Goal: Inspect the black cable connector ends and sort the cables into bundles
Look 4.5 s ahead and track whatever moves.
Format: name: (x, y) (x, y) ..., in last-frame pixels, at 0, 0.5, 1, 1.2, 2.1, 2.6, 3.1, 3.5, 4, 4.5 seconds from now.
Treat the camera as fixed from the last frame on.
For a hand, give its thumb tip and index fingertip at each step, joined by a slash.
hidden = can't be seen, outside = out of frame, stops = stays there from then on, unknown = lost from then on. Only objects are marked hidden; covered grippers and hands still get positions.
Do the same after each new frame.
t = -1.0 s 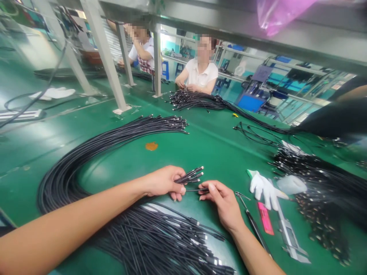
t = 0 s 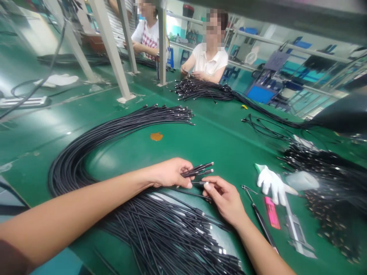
left hand: (194, 189)/(192, 181) (195, 189)/(193, 181) (201, 180)/(192, 182) (200, 185)/(192, 182) (200, 180)/(192, 179) (198, 185)/(195, 181) (198, 186)/(195, 182) (199, 178)/(196, 177) (198, 184)/(194, 182) (200, 183)/(193, 182)
right hand: (205, 185)/(202, 182) (206, 182)/(205, 194) (208, 182)/(207, 189) (210, 181)/(211, 173) (211, 179)/(210, 190) (206, 186)/(206, 177) (207, 183)/(203, 182) (206, 184)/(205, 194) (209, 181)/(207, 181) (210, 179)/(209, 189)

